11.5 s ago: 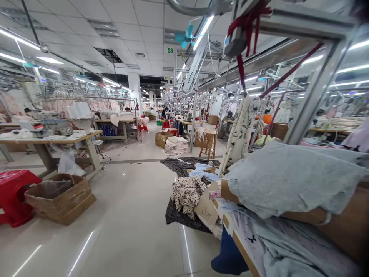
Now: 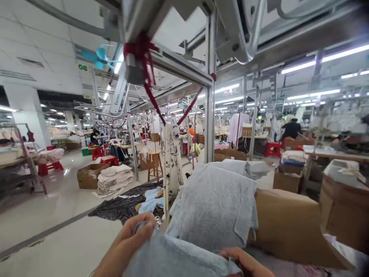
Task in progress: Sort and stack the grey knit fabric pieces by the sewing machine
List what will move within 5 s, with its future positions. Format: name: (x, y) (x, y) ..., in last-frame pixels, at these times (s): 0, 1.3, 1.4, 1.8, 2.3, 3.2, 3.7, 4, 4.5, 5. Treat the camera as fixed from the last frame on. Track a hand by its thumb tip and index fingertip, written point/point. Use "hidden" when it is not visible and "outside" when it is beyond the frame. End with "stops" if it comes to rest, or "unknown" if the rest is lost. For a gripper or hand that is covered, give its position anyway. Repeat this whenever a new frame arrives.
grey knit fabric piece: (176, 260) (184, 188) (197, 178) (215, 187) (208, 197) (208, 197) hidden hidden hidden hidden
grey knit fabric piece: hidden hidden hidden hidden outside (309, 236) (307, 98) (311, 35) (227, 156) (223, 175)
left hand: (152, 222)/(152, 230) (202, 119)/(183, 134) (206, 108)/(189, 124) (212, 130)/(210, 129) outside/(248, 274) (330, 247)/(294, 214) (279, 83)/(273, 91) (239, 45)/(245, 48) (197, 124)/(195, 131) (204, 149)/(202, 154)

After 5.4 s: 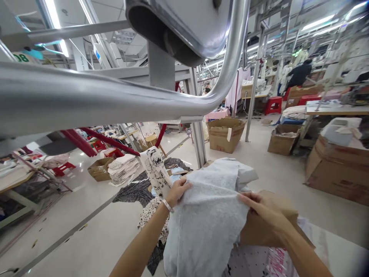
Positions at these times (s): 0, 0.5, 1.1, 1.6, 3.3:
grey knit fabric piece: (206, 222) (199, 207) (214, 198) (207, 202) (207, 213)
left hand: (195, 184)/(192, 186) (171, 160)/(169, 166) (204, 175)/(206, 170) (215, 225)/(218, 228) (196, 242)/(197, 245)

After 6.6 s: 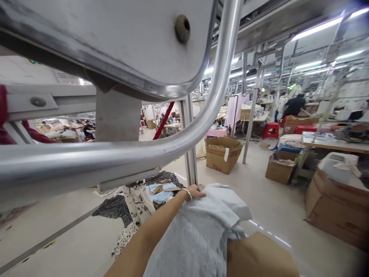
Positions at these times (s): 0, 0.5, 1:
grey knit fabric piece: (193, 235) (185, 241) (185, 241)
left hand: (205, 193)/(201, 194) outside outside

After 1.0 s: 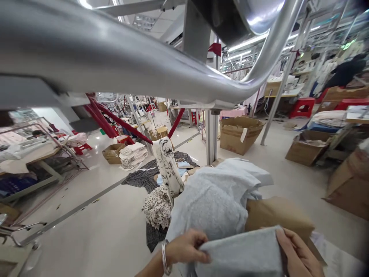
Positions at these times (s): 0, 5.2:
grey knit fabric piece: (242, 255) (216, 208)
left hand: (216, 265)/(204, 252) (206, 213)/(206, 207)

